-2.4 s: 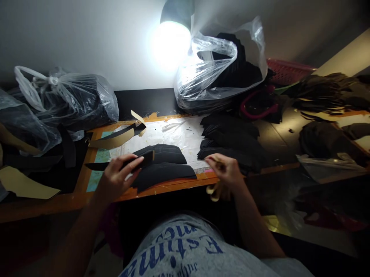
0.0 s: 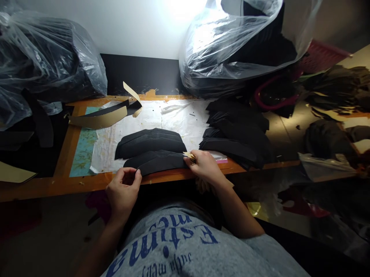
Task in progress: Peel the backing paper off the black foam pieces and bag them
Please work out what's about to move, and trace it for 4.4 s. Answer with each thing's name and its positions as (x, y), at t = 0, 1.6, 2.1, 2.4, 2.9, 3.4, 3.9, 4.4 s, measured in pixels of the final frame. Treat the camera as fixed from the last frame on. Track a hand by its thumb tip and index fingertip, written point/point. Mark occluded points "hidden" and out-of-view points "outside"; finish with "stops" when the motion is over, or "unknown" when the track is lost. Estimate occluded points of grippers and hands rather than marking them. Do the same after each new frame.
curved black foam strip: (162, 162) (223, 143) (220, 149) stops
curved black foam strip: (99, 120) (100, 119) (132, 170) (153, 190) (160, 183) (114, 196) (162, 175) (165, 161)
wide black curved panel: (134, 162) (224, 149) hidden hidden hidden hidden hidden hidden
bunch of tan backing papers: (199, 175) (255, 162) (206, 187) (199, 199) (189, 198) (168, 204) hidden hidden
left hand: (139, 170)/(135, 171) (111, 130)/(103, 114) (145, 168)/(162, 161) (165, 192)/(175, 173) (139, 178)/(141, 177) (119, 176)/(125, 163) (157, 177)/(152, 154) (146, 161)/(144, 157)
right hand: (185, 158)/(191, 163) (245, 145)/(253, 146) (188, 168)/(192, 175) (178, 185)/(182, 183) (196, 163)/(189, 166) (164, 228)/(156, 197) (180, 173)/(181, 167) (185, 159)/(187, 152)

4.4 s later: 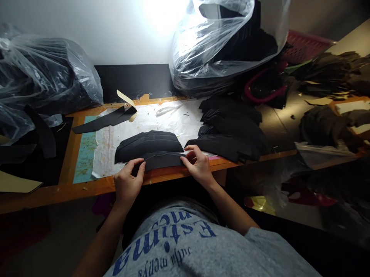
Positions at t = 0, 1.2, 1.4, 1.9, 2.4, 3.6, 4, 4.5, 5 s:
curved black foam strip: (162, 161) (155, 160) (155, 159) (207, 143) stops
curved black foam strip: (104, 121) (104, 121) (104, 121) (99, 123) (144, 181) (158, 160) (155, 159) stops
wide black curved panel: (162, 156) (154, 163) (154, 163) (208, 146) hidden hidden hidden hidden hidden
left hand: (144, 163)/(143, 159) (134, 173)/(118, 158) (111, 141)/(100, 127) (96, 131)/(101, 124) (152, 188)/(164, 183) (133, 167)/(133, 164) (134, 164)/(134, 164) (135, 164)/(135, 163) (139, 164)/(118, 150)
right hand: (181, 157)/(183, 150) (178, 163)/(176, 152) (190, 158)/(188, 157) (205, 144)/(205, 132) (172, 177)/(176, 178) (180, 159)/(185, 162) (176, 155)/(181, 158) (177, 154)/(181, 158) (175, 156)/(186, 153)

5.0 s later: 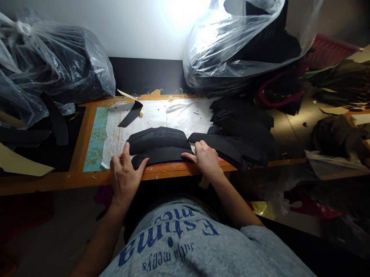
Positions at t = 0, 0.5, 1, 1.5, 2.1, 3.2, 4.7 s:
curved black foam strip: (163, 154) (172, 156) (225, 145) (219, 143) stops
curved black foam strip: (132, 113) (132, 113) (132, 113) (135, 114) (143, 148) (112, 177) (165, 154)
wide black curved panel: (163, 158) (173, 159) (226, 150) (220, 147) (220, 147) (220, 147) hidden
bunch of tan backing papers: (203, 180) (200, 178) (241, 184) (229, 191) (152, 169) (198, 178) (185, 176)
left hand: (147, 159)/(128, 143) (148, 170)/(148, 169) (202, 138)/(202, 135) (137, 125)/(134, 117) (146, 161)/(134, 151) (106, 158)/(94, 141) (145, 158)/(144, 157)
right hand: (183, 154)/(193, 152) (185, 159)/(190, 152) (248, 151)/(253, 148) (231, 153)/(229, 152) (145, 174)/(150, 167) (199, 153)/(201, 154) (186, 155)/(191, 161)

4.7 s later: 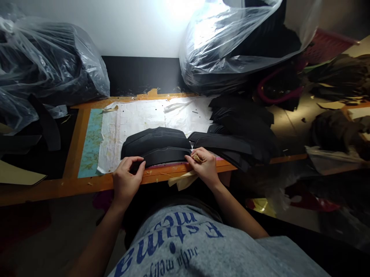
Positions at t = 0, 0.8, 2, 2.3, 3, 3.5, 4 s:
curved black foam strip: (165, 155) (165, 156) (169, 156) (164, 156) (219, 141) (222, 143) (222, 143)
curved black foam strip: (18, 175) (18, 175) (18, 175) (18, 175) outside (82, 152) (90, 146)
wide black curved panel: (165, 159) (165, 159) (165, 159) (163, 158) (219, 146) (226, 148) (226, 148)
bunch of tan backing papers: (186, 178) (186, 178) (184, 181) (194, 181) (257, 152) (184, 190) (174, 182)
left hand: (143, 161)/(142, 160) (141, 164)/(142, 164) (167, 168)/(171, 152) (146, 173)/(141, 156) (48, 165)/(37, 164) (92, 151)/(90, 145) (122, 163)/(113, 159)
right hand: (186, 156)/(191, 161) (188, 155)/(192, 160) (180, 158)/(183, 158) (186, 159)/(188, 151) (244, 144)/(257, 143) (169, 173)/(171, 174) (153, 180)/(151, 174)

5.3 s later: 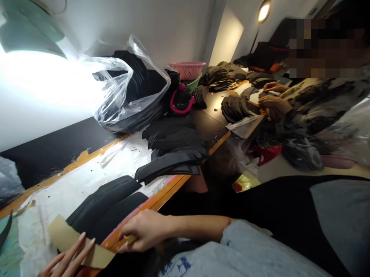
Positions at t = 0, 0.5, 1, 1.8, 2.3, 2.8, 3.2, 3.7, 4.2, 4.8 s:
curved black foam strip: (78, 244) (83, 258) outside outside (104, 246) (107, 221) (109, 219) (112, 217) (116, 218) (96, 205)
wide black curved panel: (119, 215) (119, 215) (119, 215) (119, 215) (119, 215) (119, 215) (119, 215) (114, 219) (117, 220) (98, 209)
bunch of tan backing papers: (126, 242) (110, 248) (143, 244) (162, 225) (143, 221) (152, 212) (152, 211) (142, 194) (144, 192) (138, 198)
right hand: (119, 252)/(120, 240) (109, 250)/(110, 248) outside/(128, 257) (144, 185)/(150, 187) (116, 225)/(128, 221) (129, 199)/(138, 196) (132, 197)/(138, 196) (133, 199)/(139, 195) (133, 200)/(140, 188) (132, 204)/(131, 196)

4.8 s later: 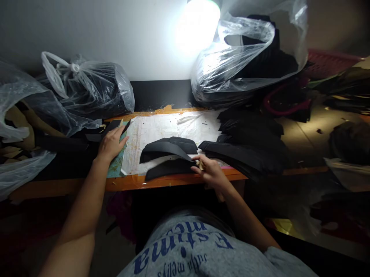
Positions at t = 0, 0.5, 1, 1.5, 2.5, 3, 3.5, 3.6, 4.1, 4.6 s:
curved black foam strip: (168, 149) (220, 153) (233, 151) stops
curved black foam strip: (110, 131) (136, 145) (189, 179) (195, 158) (182, 197) (174, 173) (171, 172) (170, 170) (168, 163) (168, 163)
wide black curved panel: (168, 152) (221, 156) (233, 154) stops
stack of black curved panels: (176, 143) (176, 143) (176, 143) (175, 150) (164, 154) stops
bunch of tan backing papers: (199, 165) (254, 157) (228, 186) (234, 182) (199, 197) (202, 179) (214, 187) (208, 185) (205, 183) (205, 184)
left hand: (127, 136)/(125, 127) (145, 146)/(148, 136) (179, 156)/(183, 141) (168, 163)/(173, 150) (171, 184)/(175, 184) (158, 184)/(160, 183) (147, 181)/(141, 182) (146, 179)/(142, 181) (151, 169)/(147, 174) (152, 168)/(147, 173)
right hand: (195, 166)/(194, 160) (246, 152)/(250, 150) (206, 168)/(208, 172) (223, 154)/(223, 159) (187, 168)/(188, 177) (212, 147)/(210, 154) (198, 179)/(200, 169) (189, 176)/(195, 173) (184, 159)/(191, 160) (184, 160)/(190, 162)

